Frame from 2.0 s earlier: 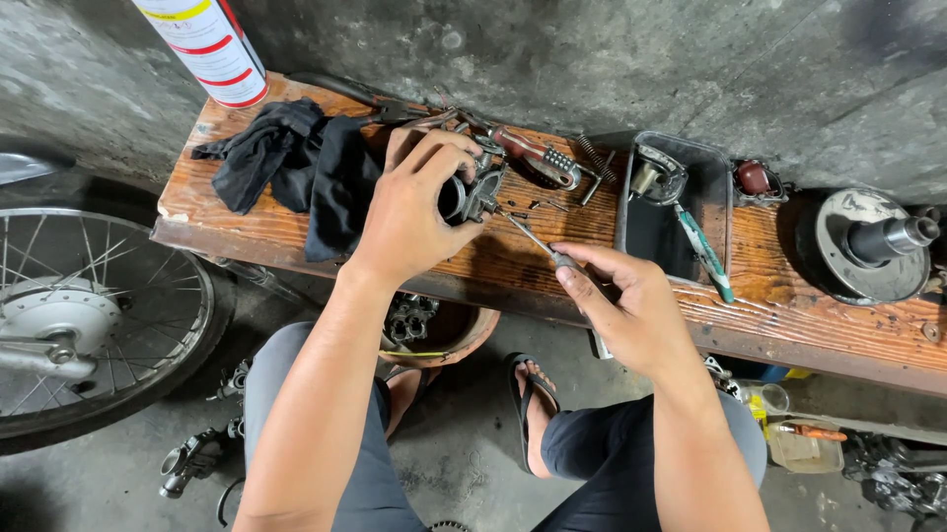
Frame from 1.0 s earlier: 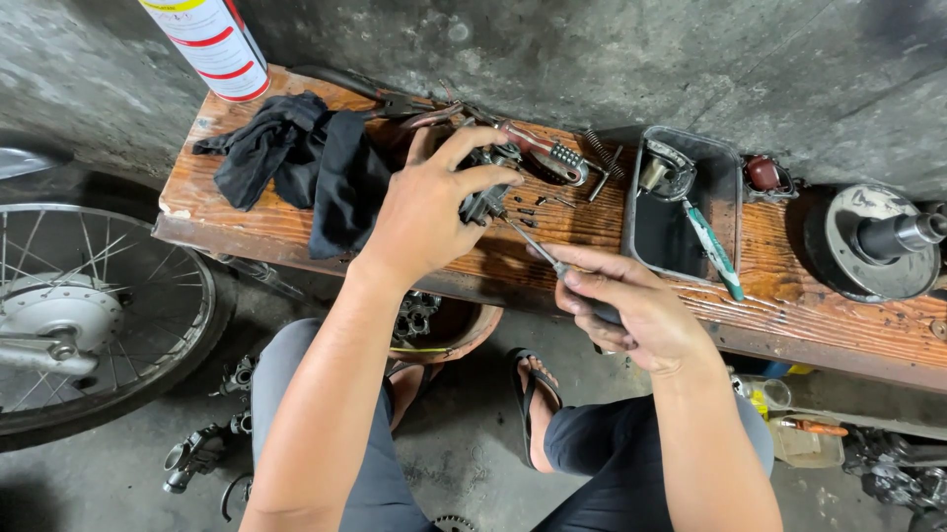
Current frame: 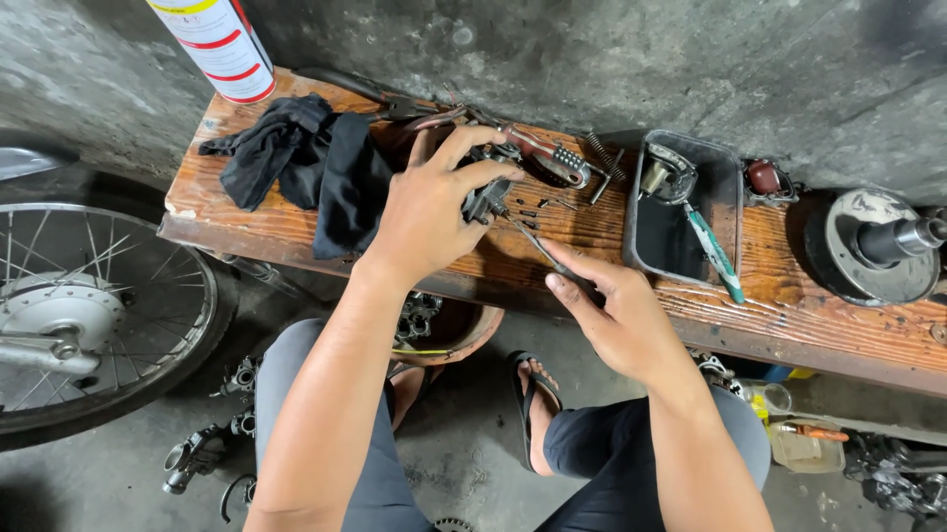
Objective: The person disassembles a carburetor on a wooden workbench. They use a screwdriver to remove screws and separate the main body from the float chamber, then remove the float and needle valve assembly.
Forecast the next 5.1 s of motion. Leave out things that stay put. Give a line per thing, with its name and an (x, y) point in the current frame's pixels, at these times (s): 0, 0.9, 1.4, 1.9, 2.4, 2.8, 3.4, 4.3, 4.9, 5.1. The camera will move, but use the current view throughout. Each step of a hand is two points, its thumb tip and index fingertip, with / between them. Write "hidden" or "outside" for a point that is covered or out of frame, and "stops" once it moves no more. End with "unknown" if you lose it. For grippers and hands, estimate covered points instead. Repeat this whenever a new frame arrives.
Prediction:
metal carburetor body: (484, 183) (482, 183) (482, 182) (483, 182) (482, 181) (480, 172) (541, 186) (529, 176) (520, 177) (519, 177)
gray-handled flat screwdriver: (561, 269) (562, 269) (563, 267) (562, 266) (560, 266) (584, 256) (621, 188) (606, 170) (585, 172) (582, 172)
left hand: (487, 217)/(509, 183) (487, 220)/(509, 179) (487, 220)/(507, 177) (488, 218)/(508, 176) (487, 218)/(509, 176) (498, 206)/(504, 153) (573, 219)/(564, 157) (565, 196)/(551, 135) (555, 198)/(545, 140) (553, 201)/(543, 141)
right hand: (555, 280)/(543, 241) (570, 278)/(542, 247) (569, 278)/(545, 244) (569, 280)/(543, 247) (569, 278)/(542, 244) (594, 267)/(570, 233) (606, 197)/(596, 180) (587, 171)/(583, 154) (570, 176)/(564, 155) (566, 178)/(562, 156)

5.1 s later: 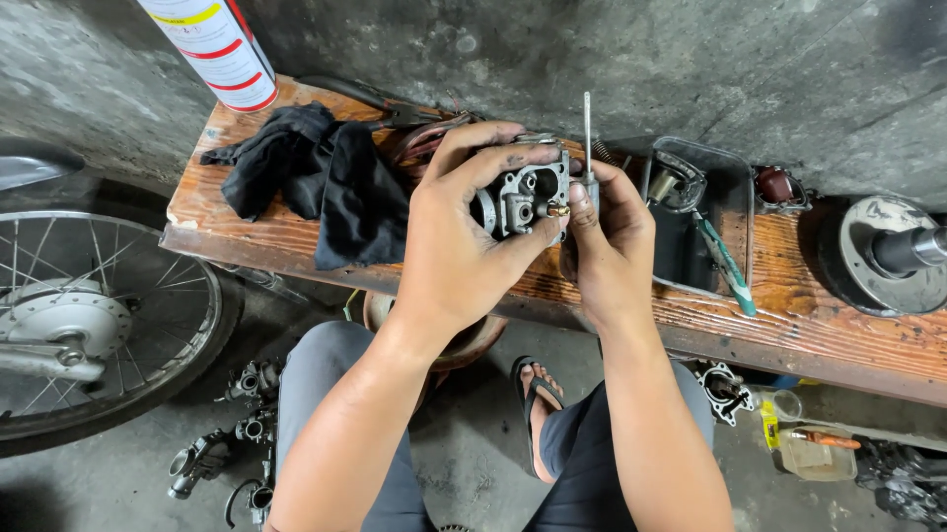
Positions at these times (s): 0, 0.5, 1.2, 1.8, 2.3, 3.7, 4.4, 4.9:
metal carburetor body: (524, 189) (473, 142) (461, 132) (467, 133) (469, 135) (474, 137) (482, 144) (482, 141)
gray-handled flat screwdriver: (589, 183) (615, 222) (587, 256) (590, 259) (582, 259) (586, 267) stops
left hand: (560, 216)/(549, 154) (504, 174)/(497, 121) (459, 160)/(502, 128) (448, 164)/(511, 133) (441, 158)/(509, 137) (463, 167)/(513, 139) (459, 179)/(523, 149) (463, 168)/(522, 144)
right hand: (573, 190)/(568, 167) (628, 223)/(589, 191) (602, 267)/(575, 221) (601, 276)/(577, 226) (592, 272)/(562, 221) (595, 278)/(566, 226) (590, 291)/(566, 236) (598, 282)/(567, 234)

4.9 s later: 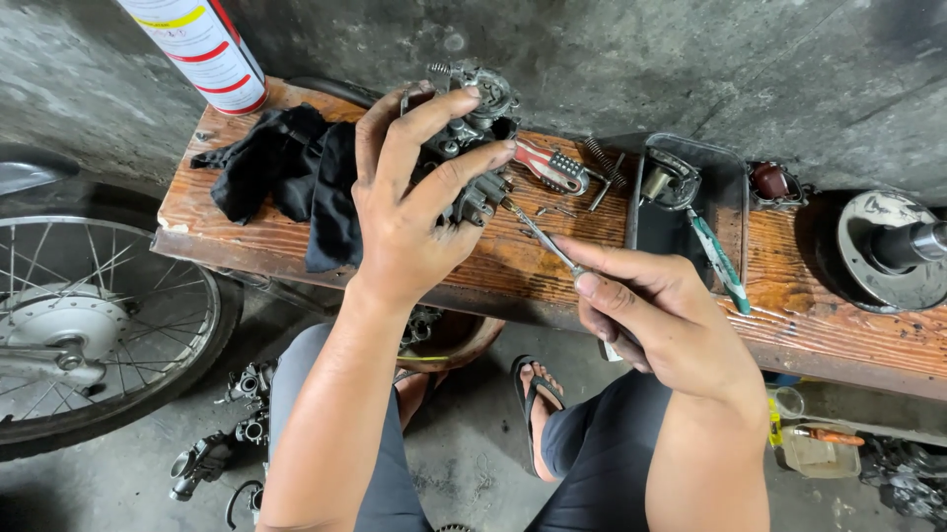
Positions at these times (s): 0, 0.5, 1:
right hand: (588, 282)/(557, 233) (583, 283)/(557, 231) (569, 287)/(554, 234)

